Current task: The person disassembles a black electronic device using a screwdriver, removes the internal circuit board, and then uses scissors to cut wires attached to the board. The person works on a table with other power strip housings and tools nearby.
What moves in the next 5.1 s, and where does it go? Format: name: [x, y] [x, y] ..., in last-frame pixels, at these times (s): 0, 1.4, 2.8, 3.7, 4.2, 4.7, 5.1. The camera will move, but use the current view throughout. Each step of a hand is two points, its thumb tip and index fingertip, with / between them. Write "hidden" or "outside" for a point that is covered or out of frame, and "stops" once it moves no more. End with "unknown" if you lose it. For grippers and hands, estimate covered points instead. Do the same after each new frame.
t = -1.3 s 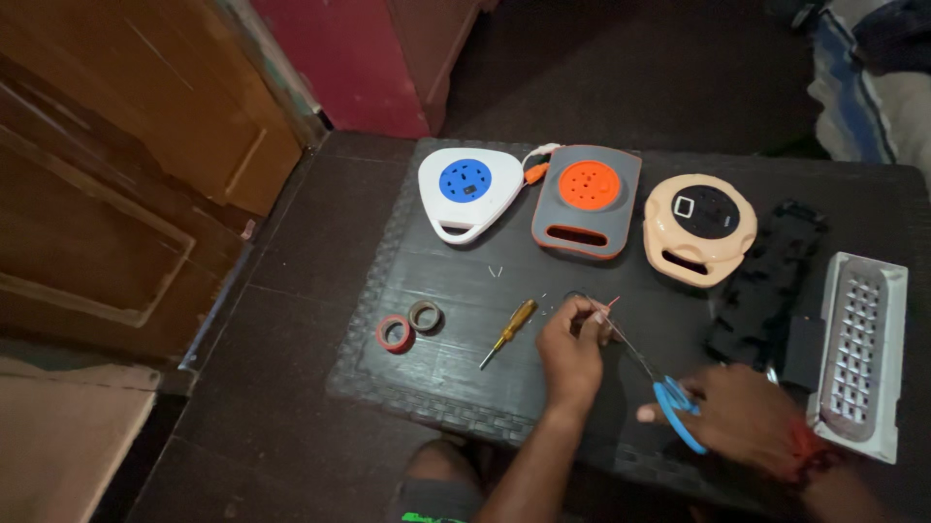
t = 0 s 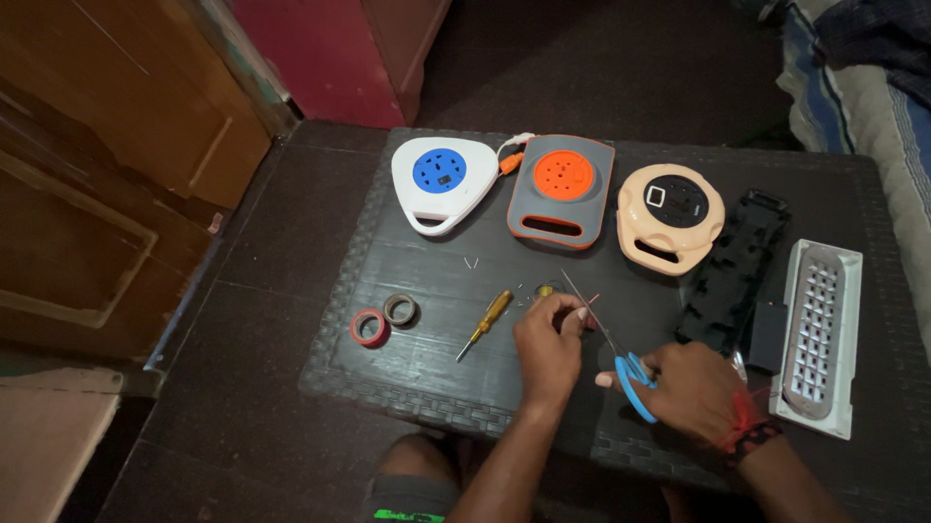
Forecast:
left hand: [581, 310]/[582, 309] [576, 310]/[575, 311] [570, 309]/[561, 298] [572, 312]/[572, 312] [568, 315]/[568, 315] stops

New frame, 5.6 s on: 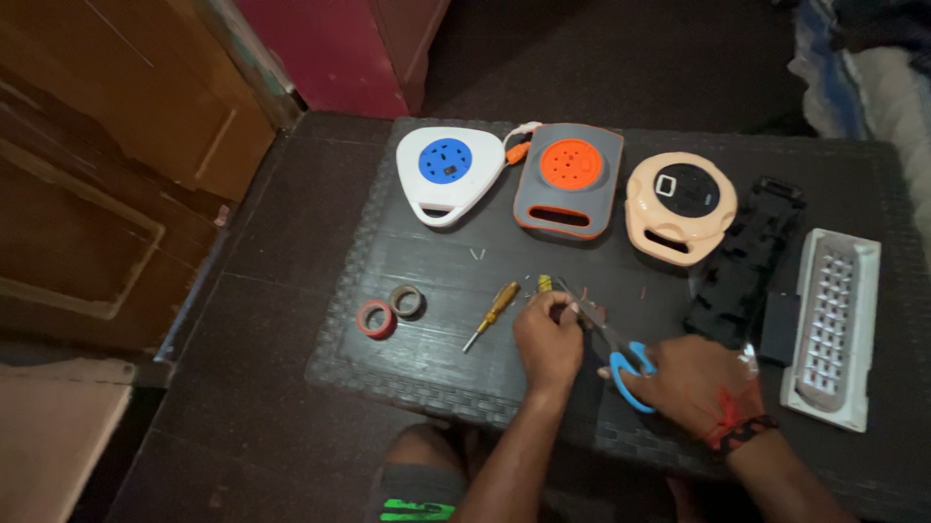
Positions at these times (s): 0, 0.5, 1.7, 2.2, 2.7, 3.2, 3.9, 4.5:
blue-handled scissors: [614, 347] [616, 349] [642, 314] stops
small circuit board with thin red wires: [588, 309] [592, 314] [611, 320] [619, 331] [620, 329] [628, 331] [627, 317] [628, 321]
left hand: [573, 305]/[571, 302] [578, 311]/[577, 307] [601, 312]/[603, 310] [614, 322]/[612, 318] [613, 325]/[614, 323] [632, 329]/[628, 324] [626, 314]/[624, 308] [625, 320]/[620, 317]
right hand: [614, 373]/[659, 385] [614, 375]/[663, 391] [631, 328]/[628, 300] [627, 331]/[624, 331] [619, 329]/[623, 329] [631, 326]/[635, 333] [647, 317]/[636, 326] [633, 322]/[626, 324]

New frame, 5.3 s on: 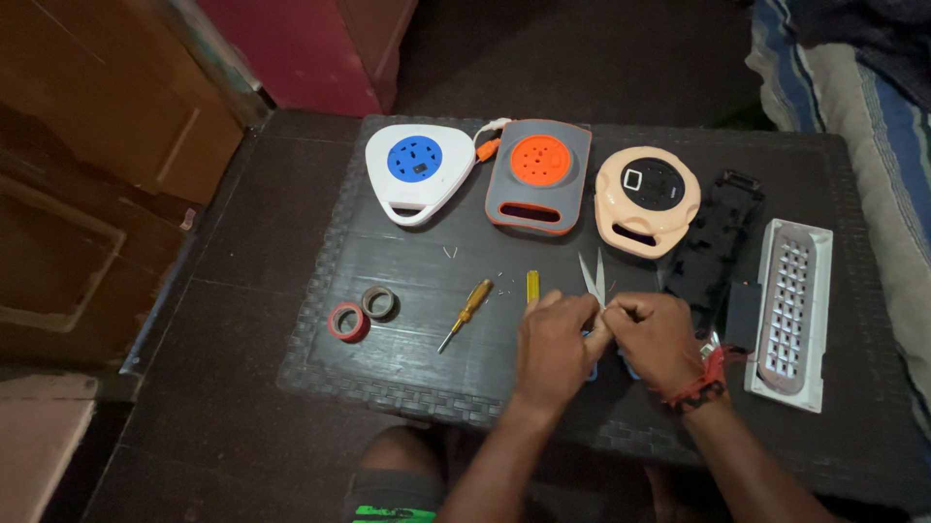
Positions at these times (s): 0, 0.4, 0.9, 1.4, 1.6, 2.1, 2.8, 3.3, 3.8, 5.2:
small circuit board with thin red wires: [599, 314] [598, 306] [601, 303] [595, 326] [594, 326] [593, 317] [545, 297] [571, 301] [584, 307] [592, 304]
left hand: [614, 319]/[594, 322] [605, 305]/[597, 307] [597, 303]/[593, 297] [598, 327]/[593, 322] [596, 330]/[593, 322] [605, 320]/[590, 320] [554, 296]/[550, 295] [570, 301]/[567, 297] [584, 305]/[580, 304] [593, 300]/[594, 300]
right hand: [610, 310]/[612, 328] [610, 301]/[605, 311] [613, 302]/[596, 317] [601, 329]/[605, 325] [606, 320]/[605, 318] [605, 309]/[614, 314] [642, 307]/[641, 304] [581, 309]/[577, 288] [596, 305]/[595, 294] [620, 302]/[608, 290]

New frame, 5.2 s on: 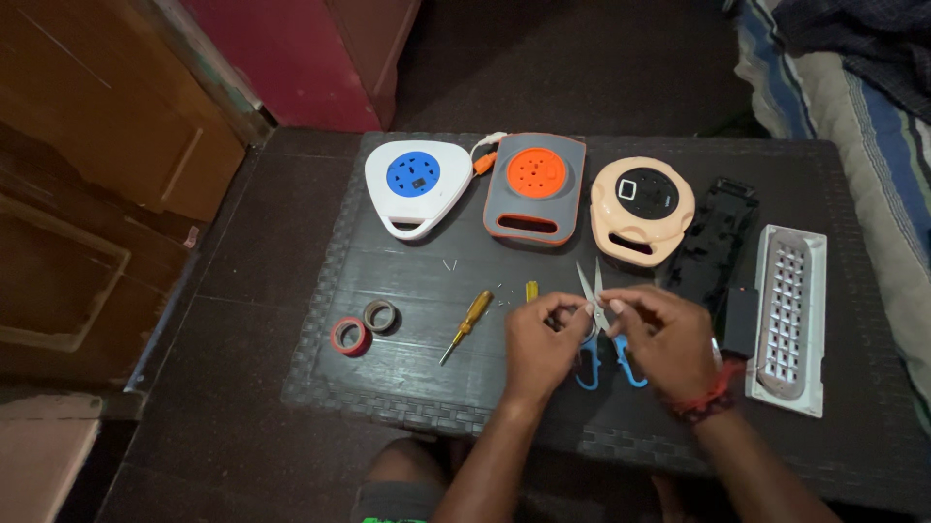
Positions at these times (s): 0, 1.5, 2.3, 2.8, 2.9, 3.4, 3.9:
left hand: [590, 306]/[591, 306] [598, 315]/[600, 316] [601, 323]/[596, 318] [600, 324]/[591, 318] [600, 324]/[591, 318] [600, 319]/[593, 312] [576, 300]/[575, 300]
right hand: [617, 308]/[605, 296] [610, 312]/[604, 310] [608, 321]/[605, 318] [607, 322]/[599, 324] [607, 321]/[601, 321] [606, 312]/[607, 315] [617, 294]/[600, 319]

